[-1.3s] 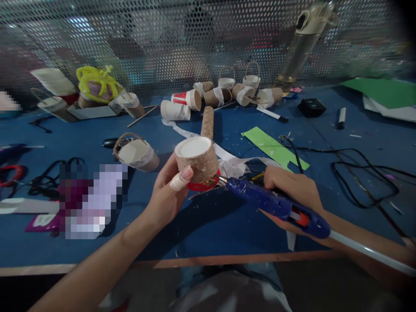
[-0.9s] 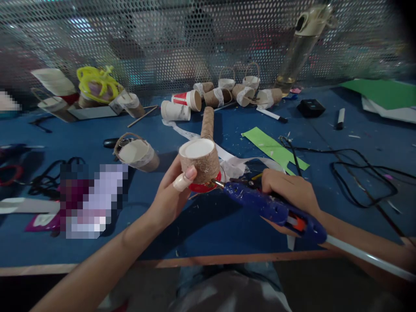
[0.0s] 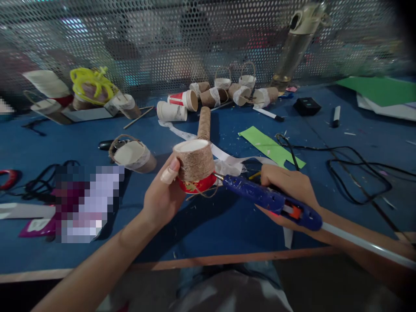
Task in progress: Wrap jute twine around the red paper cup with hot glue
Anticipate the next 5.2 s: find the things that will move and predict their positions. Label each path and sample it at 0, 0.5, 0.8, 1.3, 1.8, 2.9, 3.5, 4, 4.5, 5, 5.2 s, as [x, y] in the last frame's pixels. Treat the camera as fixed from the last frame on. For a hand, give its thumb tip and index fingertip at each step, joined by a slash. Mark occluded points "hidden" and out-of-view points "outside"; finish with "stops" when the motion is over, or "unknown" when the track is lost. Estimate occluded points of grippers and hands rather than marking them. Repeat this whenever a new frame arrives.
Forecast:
red paper cup wrapped in jute twine: [195, 166] [195, 167] [194, 168] [194, 168] [193, 171] [205, 164] [206, 165] [206, 168] [210, 172] [213, 176] [215, 177]
blue hot glue gun: [270, 201] [269, 203] [268, 200] [270, 201] [271, 203] [275, 179] [274, 178] [273, 161] [269, 159] stops
left hand: [180, 157]/[191, 153] [181, 156]/[191, 152] [178, 153]/[191, 151] [174, 151]/[190, 151] [174, 150]/[196, 148] [188, 158]/[195, 147] [199, 164]/[194, 147] [205, 169]/[196, 152] [212, 175]/[200, 155] [212, 176]/[204, 156] [212, 176]/[206, 158]
right hand: [255, 196]/[272, 198] [256, 198]/[271, 201] [258, 196]/[273, 198] [256, 197]/[272, 198] [255, 197]/[275, 201] [244, 190]/[248, 181] [242, 189]/[246, 181] [243, 175]/[252, 178] [241, 171]/[251, 176] [242, 172]/[249, 170] [241, 173]/[250, 172]

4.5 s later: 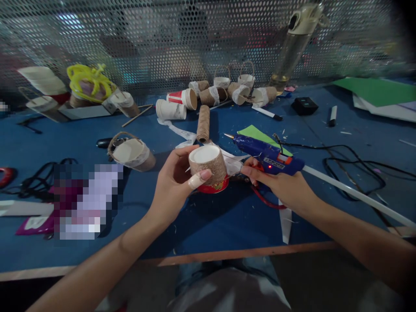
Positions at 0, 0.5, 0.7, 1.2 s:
red paper cup wrapped in jute twine: [209, 169] [213, 173] [214, 174] [218, 176]
left hand: [211, 172]/[199, 152] [211, 173]/[203, 154] [211, 173]/[206, 155] [211, 173]/[209, 156]

